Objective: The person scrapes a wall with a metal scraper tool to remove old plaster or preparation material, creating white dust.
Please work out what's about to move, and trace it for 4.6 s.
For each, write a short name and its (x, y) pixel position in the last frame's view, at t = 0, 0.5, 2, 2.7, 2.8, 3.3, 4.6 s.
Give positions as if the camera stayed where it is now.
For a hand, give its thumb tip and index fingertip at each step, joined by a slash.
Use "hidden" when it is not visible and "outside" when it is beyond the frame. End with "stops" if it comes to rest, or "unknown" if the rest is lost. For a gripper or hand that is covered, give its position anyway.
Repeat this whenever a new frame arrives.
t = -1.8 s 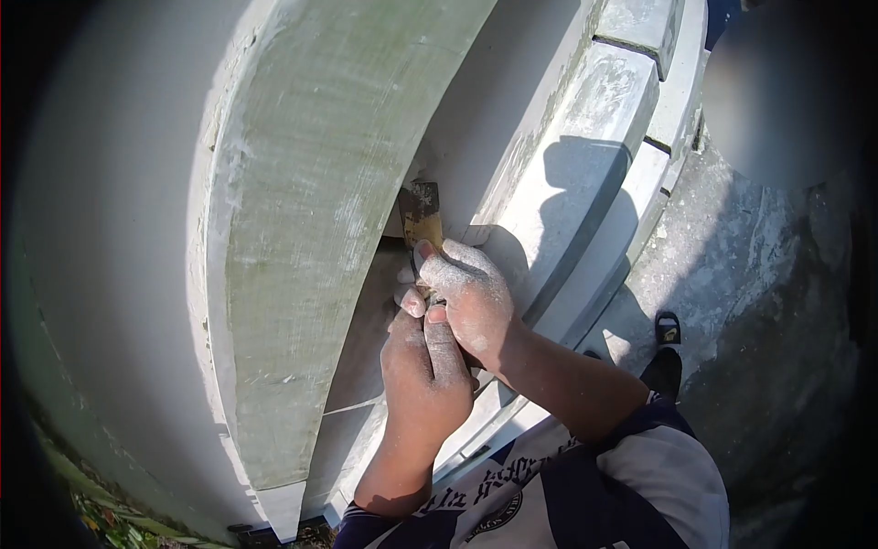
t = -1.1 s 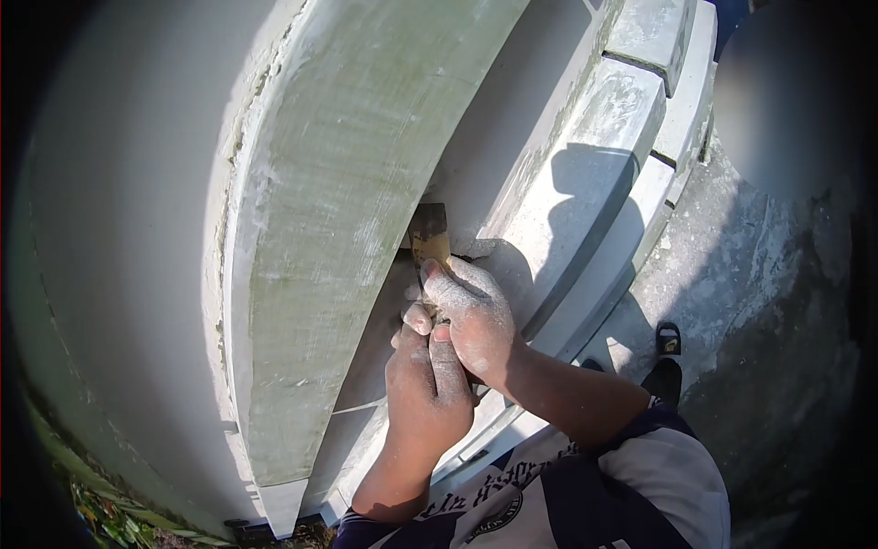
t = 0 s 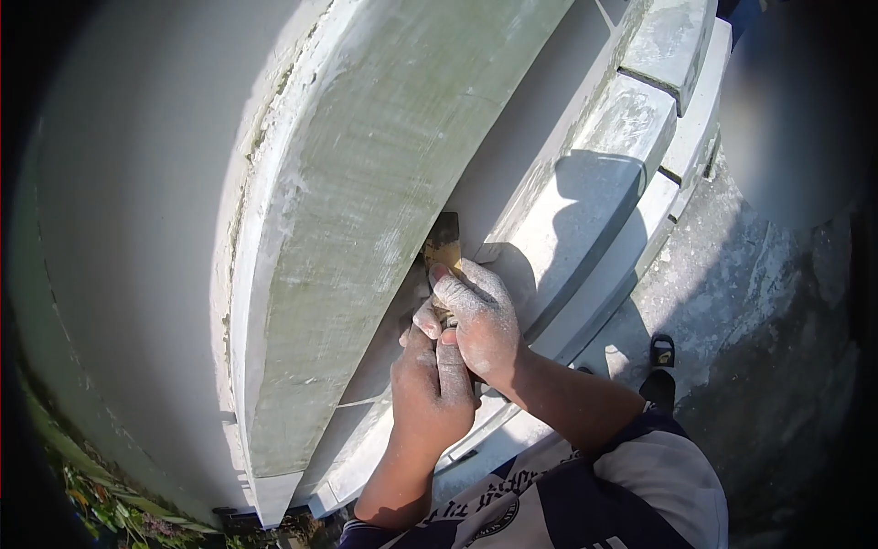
metal scraper with yellowish blade: (444, 255) (446, 252) (455, 219) (458, 248) (457, 241) (462, 219) (456, 195)
left hand: (449, 327)/(455, 317) (451, 317)/(457, 311) (462, 311)/(461, 299) (474, 324)/(468, 307) (473, 316)/(466, 299) (484, 297)/(478, 271) (504, 276)/(492, 246)
right hand: (438, 261)/(439, 282) (439, 251)/(434, 271) (446, 238)/(445, 263) (443, 259)/(449, 287) (446, 249)/(453, 280) (446, 237)/(461, 264) (453, 262)/(457, 255)

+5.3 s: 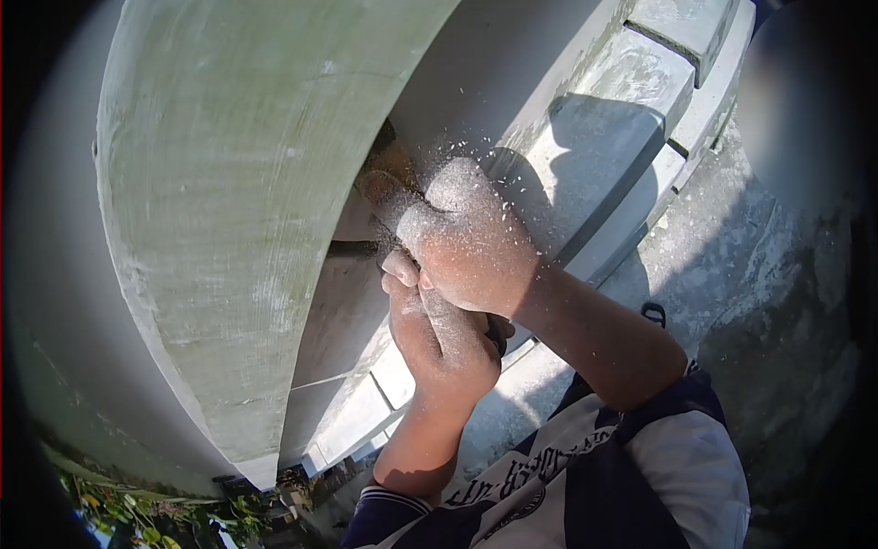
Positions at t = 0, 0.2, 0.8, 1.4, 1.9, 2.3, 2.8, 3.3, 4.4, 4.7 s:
metal scraper with yellowish blade: (392, 166) (407, 177) (420, 227) (408, 262) (402, 238) (400, 235) (411, 257) (407, 242) (410, 229) (409, 233)
left hand: (435, 275)/(439, 237) (454, 279)/(447, 238) (459, 307)/(444, 267) (426, 344)/(427, 305) (436, 330)/(437, 293) (439, 328)/(435, 294) (430, 328)/(430, 289) (429, 320)/(432, 286) (438, 301)/(435, 275) (438, 301)/(438, 273)
right hand: (396, 219)/(421, 232) (397, 207)/(431, 241) (403, 239)/(419, 276) (391, 276)/(394, 293) (383, 276)/(401, 289) (384, 265)/(408, 290) (417, 272)/(404, 291) (400, 264)/(406, 287) (401, 248)/(412, 272) (391, 245)/(410, 273)

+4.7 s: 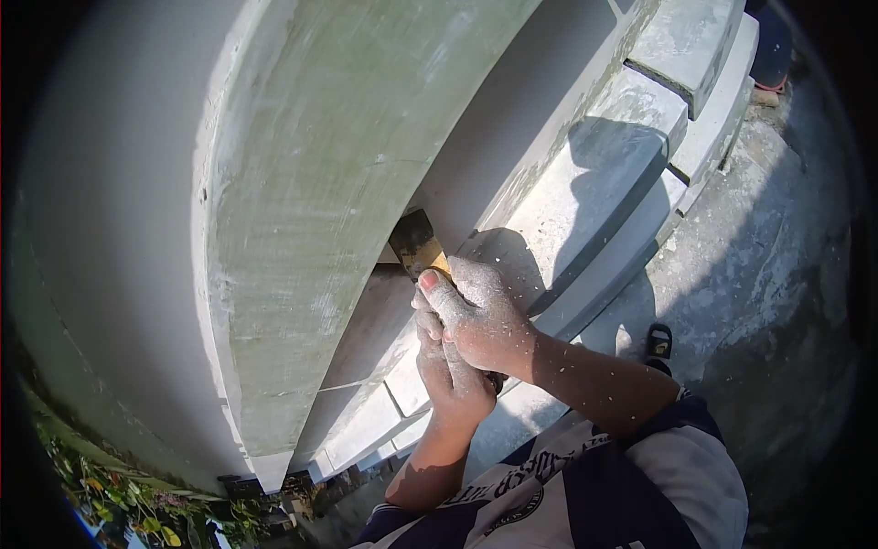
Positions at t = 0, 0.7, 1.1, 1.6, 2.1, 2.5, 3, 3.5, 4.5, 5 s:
metal scraper with yellowish blade: (427, 258) (408, 243) (408, 250) (403, 234) (420, 262) (405, 255) (409, 263) (413, 272) (397, 273) (398, 278)
left hand: (449, 316)/(451, 293) (443, 319)/(438, 289) (434, 317)/(440, 291) (445, 321)/(440, 299) (466, 326)/(433, 286) (463, 328)/(430, 290) (464, 331)/(444, 305) (458, 332)/(440, 305) (457, 339)/(427, 305) (453, 341)/(438, 321)
right hand: (411, 268)/(426, 292) (409, 271)/(428, 293) (408, 279)/(422, 298) (402, 265)/(429, 294) (412, 277)/(435, 303) (411, 278)/(431, 299) (414, 285)/(433, 300) (408, 295)/(425, 307) (401, 300)/(418, 313) (401, 299)/(418, 316)

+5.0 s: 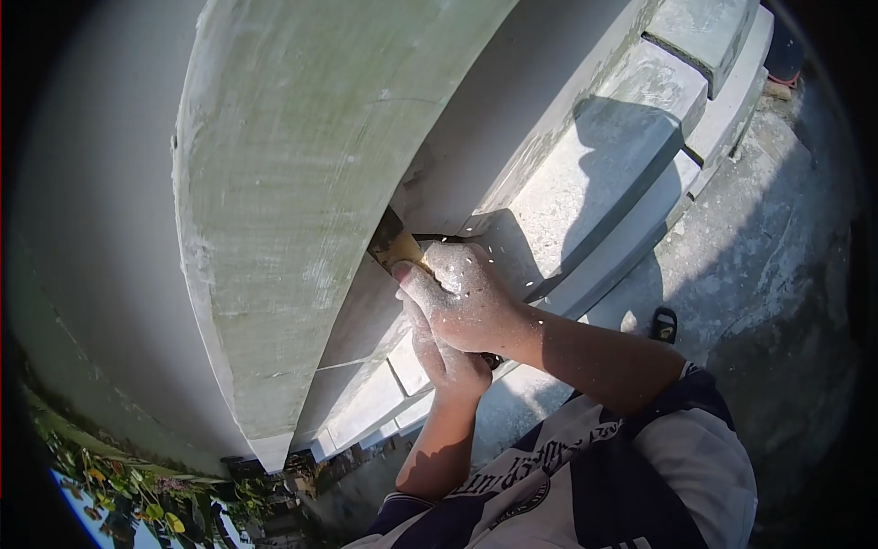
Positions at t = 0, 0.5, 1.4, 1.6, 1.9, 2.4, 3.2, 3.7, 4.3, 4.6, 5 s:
metal scraper with yellowish blade: (402, 250) (375, 227) (389, 218) (392, 237) (390, 253) (372, 235) (362, 257) (365, 224) (364, 245) (369, 240) (382, 202)
left hand: (460, 318)/(444, 296) (462, 310)/(439, 286) (442, 312)/(429, 278) (435, 315)/(429, 280) (421, 328)/(418, 296) (371, 325)/(396, 352) (359, 333)/(380, 359) (364, 325)/(384, 347) (360, 317)/(393, 343) (372, 307)/(407, 338) (387, 301)/(407, 323)
right hand: (405, 273)/(423, 291) (387, 269)/(418, 281) (387, 249)/(410, 278) (392, 261)/(416, 289) (382, 274)/(393, 297) (351, 256)/(341, 261) (343, 263)/(335, 271) (351, 243)/(336, 274) (350, 258)/(340, 282) (357, 251)/(348, 277) (370, 220)/(360, 247)

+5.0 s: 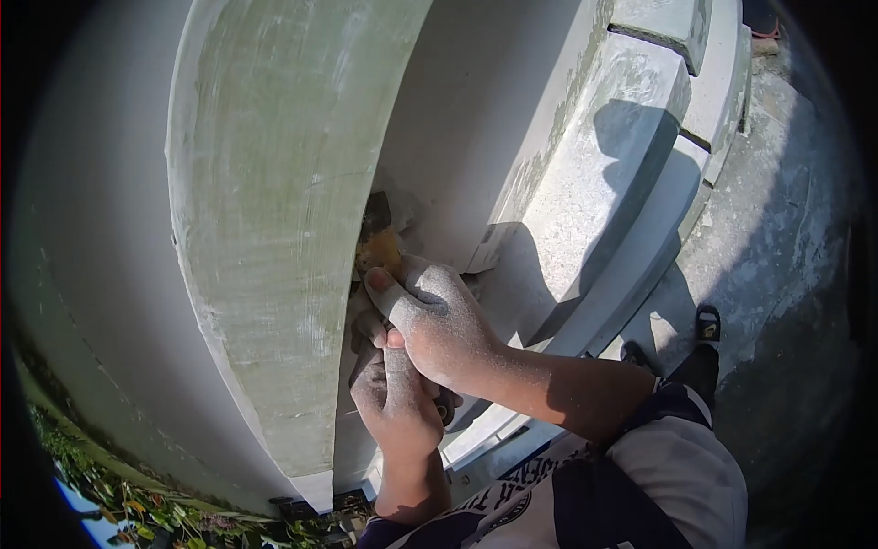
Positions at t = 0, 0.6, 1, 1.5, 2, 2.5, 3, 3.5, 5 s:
metal scraper with yellowish blade: (380, 251) (378, 278) (384, 256) (376, 277) (380, 314) (428, 305) (432, 281) (439, 280) (455, 283)
left hand: (394, 342)/(421, 361) (394, 342)/(428, 367) (400, 332)/(435, 357) (403, 358)/(422, 356) (400, 375)/(417, 369) (441, 373)/(452, 356) (439, 358)/(451, 346) (449, 351)/(459, 335) (481, 341)/(471, 310)
right hand: (369, 269)/(364, 295) (368, 293)/(369, 319) (376, 271)/(373, 298) (373, 311)/(382, 340) (378, 338)/(386, 352) (421, 317)/(421, 340) (414, 301)/(420, 321) (416, 297)/(429, 317) (433, 298)/(444, 323)

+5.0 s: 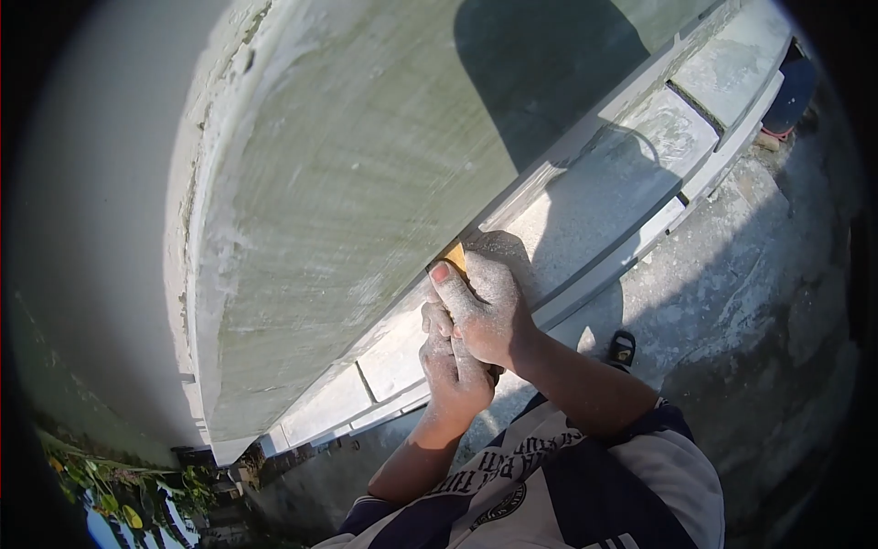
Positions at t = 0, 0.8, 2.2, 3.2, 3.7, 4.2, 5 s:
metal scraper with yellowish blade: (454, 257) (461, 252) (440, 253) (434, 240) (437, 235) (446, 229) (452, 229)
left hand: (468, 323)/(459, 288) (489, 323)/(466, 287) (433, 330)/(438, 308) (421, 317)/(431, 324) (421, 324)/(426, 324) (428, 322)/(440, 323) (447, 321)/(446, 288)
right hand: (430, 268)/(431, 297) (434, 260)/(445, 288) (410, 262)/(422, 286) (420, 238)/(426, 271) (427, 231)/(423, 264) (432, 233)/(424, 264) (442, 241)/(439, 268)

